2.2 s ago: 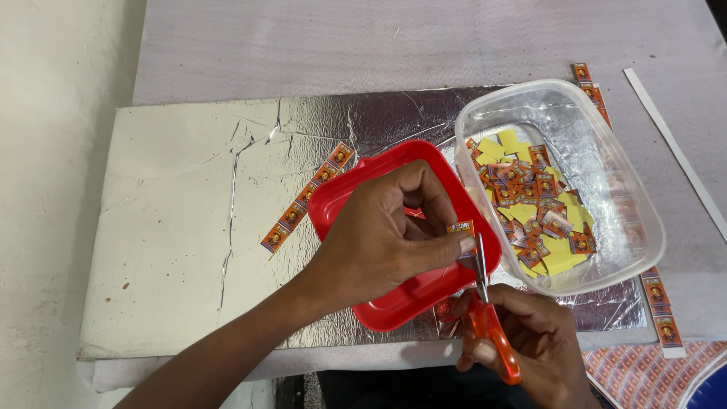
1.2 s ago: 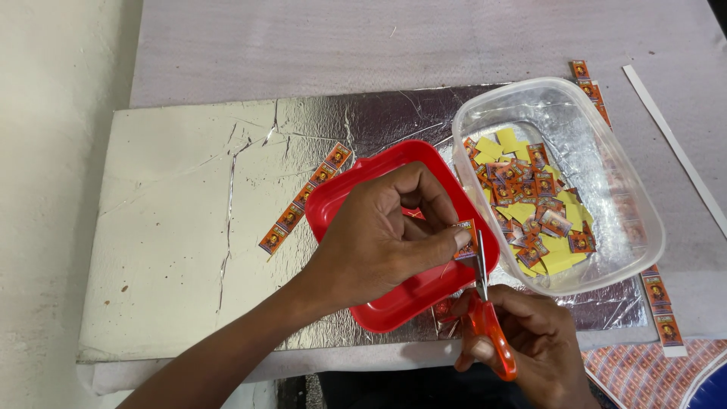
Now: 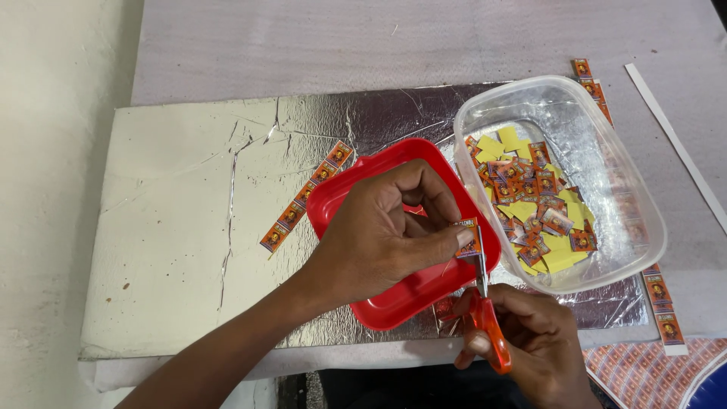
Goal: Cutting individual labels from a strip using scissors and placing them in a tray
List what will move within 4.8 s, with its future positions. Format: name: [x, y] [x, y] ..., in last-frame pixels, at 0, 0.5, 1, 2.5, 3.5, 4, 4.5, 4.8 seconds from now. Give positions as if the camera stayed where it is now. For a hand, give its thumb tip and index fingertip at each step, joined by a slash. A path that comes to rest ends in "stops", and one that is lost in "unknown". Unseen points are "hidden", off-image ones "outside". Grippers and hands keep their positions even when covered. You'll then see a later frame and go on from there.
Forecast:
red-handled scissors: [483, 302] [485, 303] [483, 304] [465, 324] [465, 320] [467, 322] [469, 316] [473, 309]
strip of orange labels: [307, 197] [307, 197] [307, 197] [307, 197] [300, 207] [328, 151] [338, 203] [365, 231]
small orange label with yellow back: [468, 236] [471, 247] [442, 198] [521, 182] stops
left hand: [469, 238]/[452, 223] [474, 247]/[459, 230] [444, 197]/[439, 182] [361, 45]/[372, 24] [328, 176]/[314, 150] [311, 157]/[326, 151] [378, 187]/[402, 168] [400, 217]/[426, 193]
right hand: [469, 340]/[462, 324] [473, 339]/[455, 313] [470, 347]/[458, 312] [453, 360]/[451, 319] [451, 359]/[442, 324] [453, 361]/[444, 323] [452, 357]/[443, 317] [454, 349]/[446, 316]

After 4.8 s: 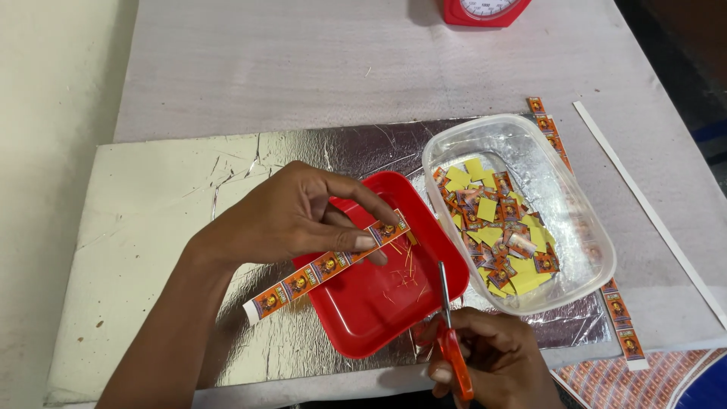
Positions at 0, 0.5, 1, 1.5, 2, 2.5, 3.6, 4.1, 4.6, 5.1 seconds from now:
strip of orange labels: [329, 265] [332, 270] [339, 287] [342, 298] [341, 301] [341, 300] [352, 302] [354, 301] [355, 303] [359, 305]
left hand: [371, 247]/[395, 224] [376, 252]/[402, 230] [386, 267]/[423, 238] [396, 276]/[433, 247] [396, 281]/[434, 256] [398, 281]/[433, 256] [408, 293]/[443, 257] [409, 296]/[443, 260] [411, 297]/[446, 264] [412, 299]/[450, 264]
right hand: [430, 373]/[422, 341] [455, 387]/[426, 350] [447, 380]/[426, 350] [445, 378]/[432, 335] [445, 382]/[436, 328] [441, 377]/[431, 332] [444, 378]/[436, 342] [442, 378]/[432, 335] stops

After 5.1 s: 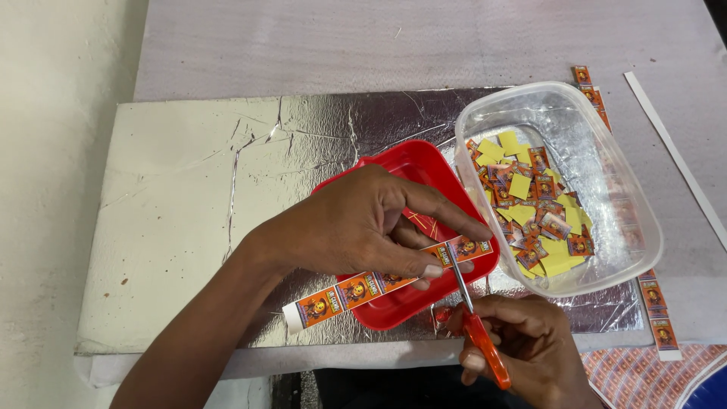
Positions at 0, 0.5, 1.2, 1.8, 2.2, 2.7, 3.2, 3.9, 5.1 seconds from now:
red-handled scissors: [473, 317] [473, 316] [474, 315] [475, 315] [474, 313] [493, 311] [482, 311] stops
strip of orange labels: [390, 279] [391, 280] [364, 270] [312, 189] stops
small orange label with yellow back: hidden hidden [463, 230] [352, 131] [389, 145] [438, 231] [452, 245] [459, 255] [459, 255]
left hand: [443, 276]/[486, 242] [445, 275]/[487, 246] [429, 262]/[473, 217] [356, 153]/[362, 119] [395, 152]/[396, 111] [445, 237]/[445, 207] [459, 253]/[454, 201] [468, 265]/[462, 213] [469, 264]/[463, 210]
right hand: [467, 362]/[461, 312] [463, 360]/[457, 316] [464, 362]/[457, 318] [466, 355]/[460, 314] [463, 357]/[455, 319] [490, 362]/[455, 313] [473, 354]/[452, 320] stops

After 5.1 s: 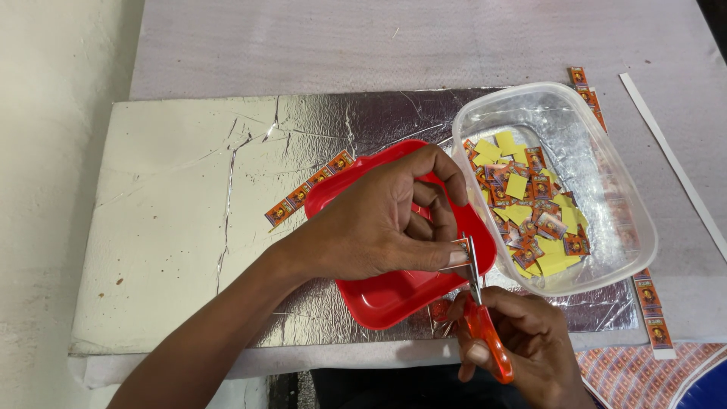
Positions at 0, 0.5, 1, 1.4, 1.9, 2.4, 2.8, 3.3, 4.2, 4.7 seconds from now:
small orange label with yellow back: [456, 253] [456, 253] [456, 254] [448, 217] [451, 220] [462, 229] [466, 227] [471, 232] stops
left hand: [465, 262]/[459, 208] [464, 260]/[460, 209] [466, 263]/[461, 210] [458, 215]/[461, 207] [457, 226]/[459, 196] [464, 234]/[478, 188] [467, 232]/[489, 183] [475, 237]/[488, 192] stops
right hand: [465, 350]/[449, 321] [467, 349]/[449, 319] [462, 347]/[452, 318] [472, 336]/[458, 317] [476, 347]/[458, 314] [474, 342]/[451, 311] [478, 341]/[452, 311] [475, 337]/[455, 315] stops

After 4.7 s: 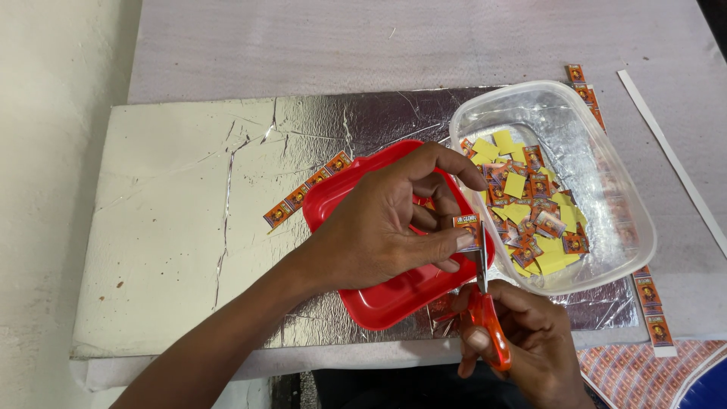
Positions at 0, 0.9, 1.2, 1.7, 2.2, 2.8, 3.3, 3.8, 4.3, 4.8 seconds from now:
small orange label with yellow back: [467, 233] [471, 243] [448, 212] [466, 235] [467, 244] [468, 245] [469, 244] [468, 245] [458, 227] [459, 229]
left hand: [472, 239]/[481, 194] [466, 252]/[486, 204] [455, 214]/[486, 179] [468, 243]/[451, 224] [470, 252]/[454, 233] [470, 252]/[455, 236] [472, 251]/[457, 235] [472, 253]/[457, 234] [460, 232]/[485, 193] [467, 228]/[448, 212]

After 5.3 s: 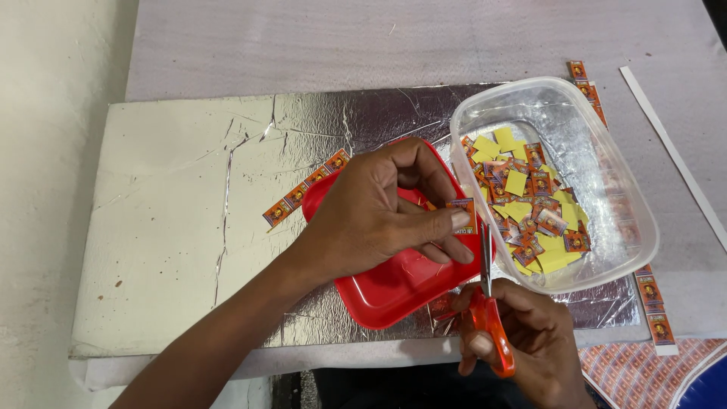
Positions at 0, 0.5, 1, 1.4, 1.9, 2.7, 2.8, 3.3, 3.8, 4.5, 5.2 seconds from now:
red-handled scissors: [486, 301] [487, 303] [485, 302] [484, 300] [484, 298] [486, 298] [487, 298] [483, 304] [473, 318] stops
small orange label with yellow back: [461, 216] [469, 232] [469, 232] [468, 231] [469, 231] [476, 243] [476, 243] [441, 176] [481, 180] hidden hidden
left hand: [467, 224]/[443, 204] [476, 240]/[451, 219] [477, 241]/[451, 219] [477, 240]/[450, 219] [475, 238]/[449, 219] [481, 250]/[456, 230] [482, 254]/[459, 229] [444, 182]/[434, 163] [487, 183]/[480, 174] [513, 163]/[527, 151] [315, 109]/[324, 101]
right hand: [472, 339]/[454, 312] [475, 344]/[456, 309] [472, 337]/[455, 311] [472, 337]/[454, 311] [471, 334]/[456, 313] [472, 333]/[457, 313] [474, 332]/[458, 314] [470, 343]/[457, 317] [457, 359]/[444, 325] stops

